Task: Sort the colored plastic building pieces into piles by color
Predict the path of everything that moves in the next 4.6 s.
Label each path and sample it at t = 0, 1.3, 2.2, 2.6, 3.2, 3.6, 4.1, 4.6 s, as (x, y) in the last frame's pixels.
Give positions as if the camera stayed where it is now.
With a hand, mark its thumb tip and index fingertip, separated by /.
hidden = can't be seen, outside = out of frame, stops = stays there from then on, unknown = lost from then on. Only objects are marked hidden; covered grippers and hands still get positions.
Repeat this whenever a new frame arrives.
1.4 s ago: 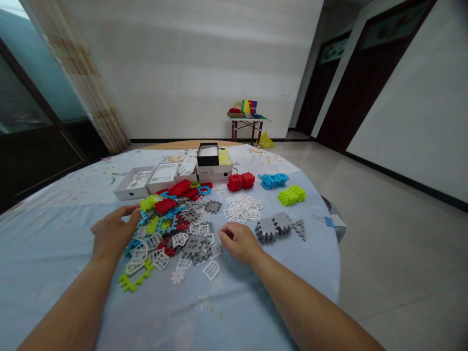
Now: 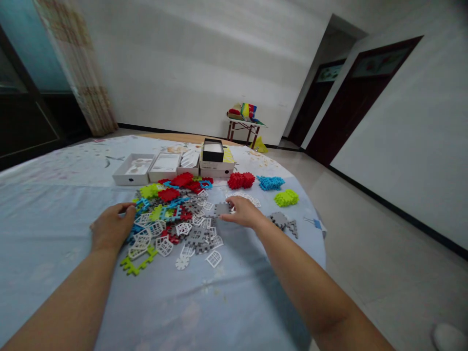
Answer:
gray solid square piece: (222, 209) (280, 218) stops
gray square grid piece: (198, 237) (198, 237) (210, 239) (212, 238) (269, 224) (267, 225) (267, 225) hidden
gray square grid piece: hidden hidden hidden hidden (203, 244) (203, 244) (208, 243) (266, 221)
right hand: (221, 219)/(225, 203) (277, 225)/(271, 203) (211, 252)/(207, 231) (210, 253)/(208, 228) (269, 225)/(267, 209) (225, 243)/(219, 230) (212, 257)/(205, 233) (266, 227)/(261, 211)

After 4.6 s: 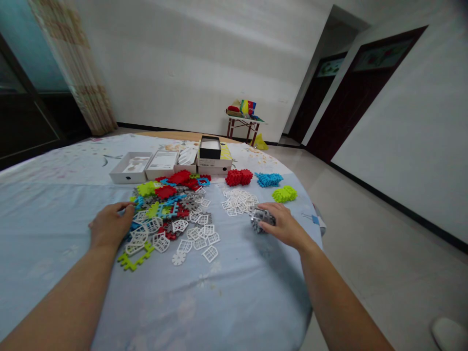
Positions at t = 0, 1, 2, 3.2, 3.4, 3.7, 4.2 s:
right hand: (262, 223)/(257, 207) (233, 228)/(227, 219) (227, 236)/(223, 235) stops

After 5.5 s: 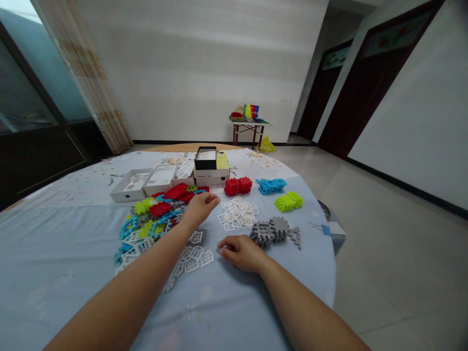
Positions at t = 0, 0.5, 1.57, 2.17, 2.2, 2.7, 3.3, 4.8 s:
left hand: (221, 200)/(218, 201) (202, 219)/(203, 218) (222, 200)/(220, 193) (186, 223)/(190, 218) (184, 222)/(188, 217) (176, 219)/(179, 218) (176, 252)/(175, 245) (213, 213)/(211, 213)
right hand: (221, 253)/(217, 251) (221, 254)/(217, 252) (222, 253)/(218, 251) (227, 292)/(221, 299) (227, 292)/(221, 299) unknown

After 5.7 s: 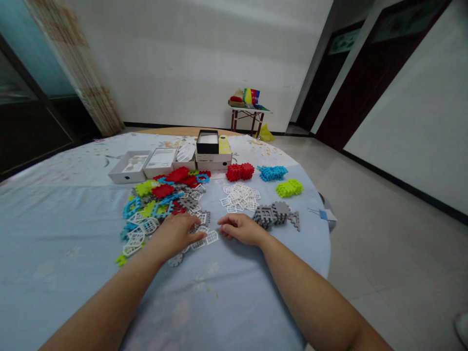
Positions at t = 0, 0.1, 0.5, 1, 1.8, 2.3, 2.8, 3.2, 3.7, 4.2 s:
left hand: (205, 234)/(200, 227) (204, 235)/(200, 228) (204, 232)/(198, 230) (204, 235)/(198, 231) (215, 187)/(210, 185) (184, 221)/(179, 222) (179, 227)/(176, 228) (186, 209)/(185, 214) (224, 190)/(222, 185) (170, 204)/(169, 203)

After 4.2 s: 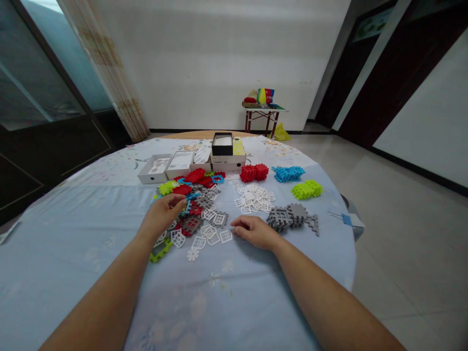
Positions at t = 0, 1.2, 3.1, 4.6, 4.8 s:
gray toothed square piece: (191, 225) (188, 217) (292, 203) (299, 209) (299, 209)
gray square piece with holes: hidden hidden hidden (201, 206) (214, 201)
left hand: (189, 203)/(187, 202) (193, 217)/(185, 214) (297, 203)/(286, 187) (204, 213)/(200, 211) (219, 210)/(215, 193)

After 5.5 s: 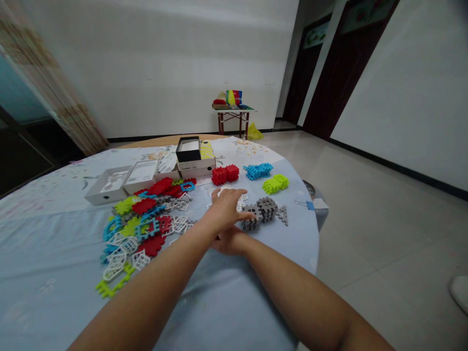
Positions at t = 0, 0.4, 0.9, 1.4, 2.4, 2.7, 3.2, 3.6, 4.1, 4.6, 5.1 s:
gray square frame piece: (191, 229) (191, 229) (191, 229) (191, 229) (187, 239) (193, 238) (222, 214) (267, 201) stops
left hand: (254, 215)/(248, 193) (184, 203)/(182, 196) (157, 218)/(157, 212) (147, 217)/(149, 213) (148, 223)/(153, 219) (148, 223)/(153, 219) (150, 224)/(154, 219) (154, 224)/(157, 219) (175, 230)/(179, 225) (200, 256)/(199, 249) (190, 216)/(188, 227)
right hand: (208, 241)/(203, 233) (208, 242)/(202, 242) (219, 229)/(215, 228) (208, 238)/(204, 235) (195, 245)/(192, 239) (188, 251)/(187, 234) (224, 226)/(215, 207) (272, 206)/(262, 192) (213, 227)/(205, 220) (211, 240)/(206, 238) (211, 239)/(207, 239)

